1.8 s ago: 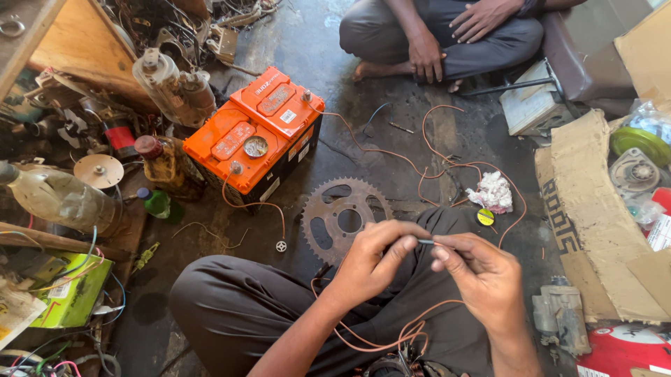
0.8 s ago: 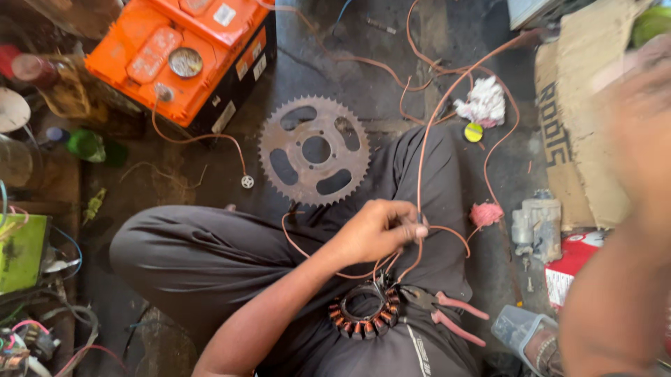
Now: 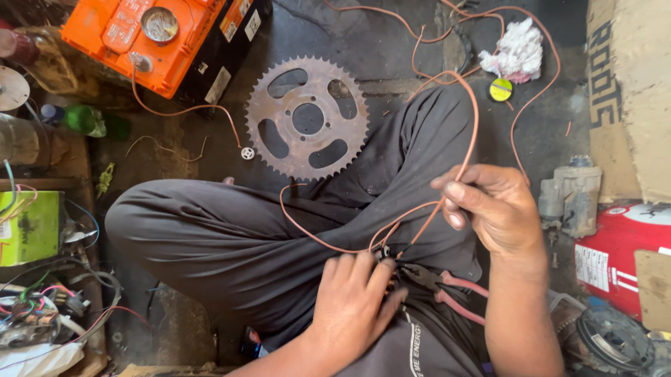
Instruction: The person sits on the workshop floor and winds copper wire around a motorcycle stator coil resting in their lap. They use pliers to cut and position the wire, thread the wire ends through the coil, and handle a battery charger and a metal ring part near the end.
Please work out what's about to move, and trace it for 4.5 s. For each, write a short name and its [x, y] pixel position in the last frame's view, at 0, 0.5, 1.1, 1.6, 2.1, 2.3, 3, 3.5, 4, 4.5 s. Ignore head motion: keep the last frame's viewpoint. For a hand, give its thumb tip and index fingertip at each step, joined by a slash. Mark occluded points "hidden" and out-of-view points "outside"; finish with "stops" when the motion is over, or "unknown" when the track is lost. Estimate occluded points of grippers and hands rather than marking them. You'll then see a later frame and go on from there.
copper-wound stator coil: [386, 281] [357, 268] [366, 266] [366, 268] [362, 263] [361, 265] [354, 268] [367, 280] [366, 253] [358, 257]
long orange wire: [472, 141] [475, 151] [355, 139] [355, 139] [355, 139] [355, 139] [355, 139] [355, 139] [355, 139] [357, 131]
looped orange wire: [409, 213] [439, 201] [414, 195] [400, 194] [388, 193] [383, 193] [374, 192] [390, 192] [408, 188] [376, 189]
left hand: [402, 298]/[389, 256] [358, 293]/[341, 246] [353, 252]/[362, 255] [365, 264]/[362, 259] [359, 262]/[365, 248] [355, 264]/[359, 249] [352, 243]/[357, 221] [377, 263]/[386, 257] [364, 242]/[370, 240] [372, 275]/[368, 257]
right hand: [457, 184]/[448, 182] [493, 138]/[480, 139] [411, 262]/[414, 249] [362, 290]/[374, 263] [354, 288]/[365, 261] [354, 289]/[365, 258] [357, 286]/[368, 258] [399, 249]/[386, 231] [382, 224]/[382, 214] [411, 200]/[410, 186]

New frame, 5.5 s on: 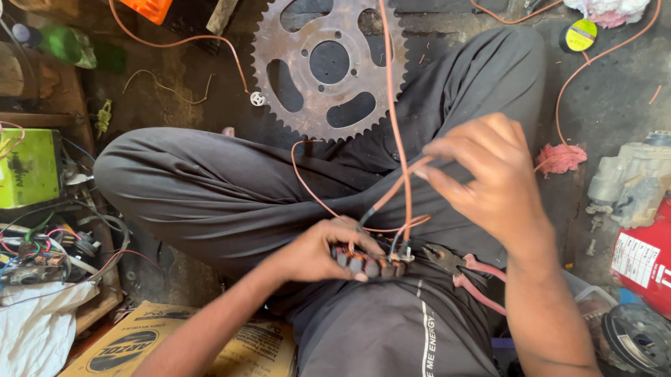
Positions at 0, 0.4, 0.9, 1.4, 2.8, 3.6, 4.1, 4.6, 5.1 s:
copper-wound stator coil: [369, 264] [367, 244] [386, 224] [368, 234] [366, 238] [388, 240] [389, 232] [387, 222] [406, 228]
long orange wire: [394, 120] [381, 108] [439, 71] [478, 97] [471, 102] [513, 118] [472, 98] [464, 92] [490, 76]
looped orange wire: [411, 171] [440, 202] [463, 186] [396, 198] [397, 209] [416, 203] [439, 200] [474, 206] [456, 176]
short black insulating sleeve: [405, 247] [391, 211] [433, 176] [427, 197] [429, 204] [466, 220] [423, 181] [411, 165] [416, 159]
left hand: [363, 283]/[377, 256] [359, 266]/[374, 241] [370, 234]/[393, 211] [359, 251]/[385, 225] [362, 259]/[382, 235] [386, 262]/[397, 234] [387, 241]/[396, 223] [386, 213]/[358, 193] [409, 215]/[410, 191]
right hand: [424, 171]/[432, 151] [450, 200]/[451, 188] [440, 192]/[452, 165] [427, 226]/[434, 203] [430, 229]/[430, 213] [457, 225]/[450, 207] [444, 227]/[445, 214] [454, 270]/[455, 241] [457, 214]/[458, 195]

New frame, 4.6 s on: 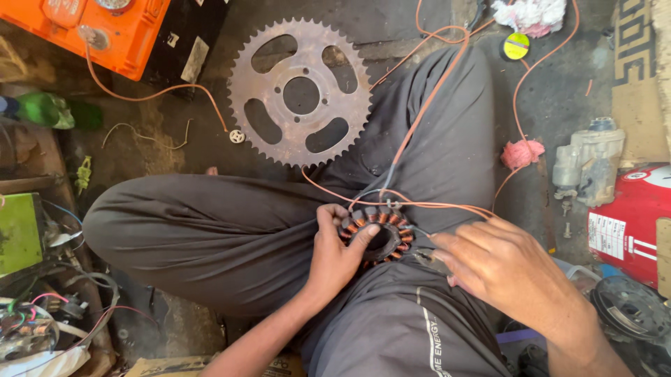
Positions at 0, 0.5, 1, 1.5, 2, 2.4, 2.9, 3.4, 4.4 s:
copper-wound stator coil: [375, 235] [393, 236] [385, 232] [387, 225] [389, 230] [398, 228] [398, 228] hidden hidden
long orange wire: [425, 107] [443, 91] stops
looped orange wire: [451, 206] [430, 181] [451, 168] [451, 168] [451, 168] [451, 168] [451, 168] [451, 168] hidden
short black insulating sleeve: [389, 178] [392, 172] [392, 164] stops
black electrical tape roll: [514, 47] [514, 47] [513, 45] [565, 78] [545, 144] [567, 157] [481, 218] [412, 210] [412, 185]
round yellow tape label: [516, 45] [516, 45] [514, 42] [518, 59] [522, 78] [526, 96] [529, 55] stops
left hand: [374, 226]/[345, 212] [394, 224]/[392, 202] [395, 212]/[390, 199] [399, 210]/[392, 191] [441, 222]/[442, 203] [477, 236]/[491, 205] [490, 263]/[487, 234] [410, 251]/[411, 228] [420, 217]/[406, 205]
right hand: [444, 269]/[440, 241] [437, 216]/[435, 199] [491, 41]/[523, 2] [586, 66]/[569, 56] [548, 146]/[561, 125] [590, 132]/[619, 101] [490, 214]/[466, 186] [444, 239]/[438, 218] [427, 217]/[423, 198]

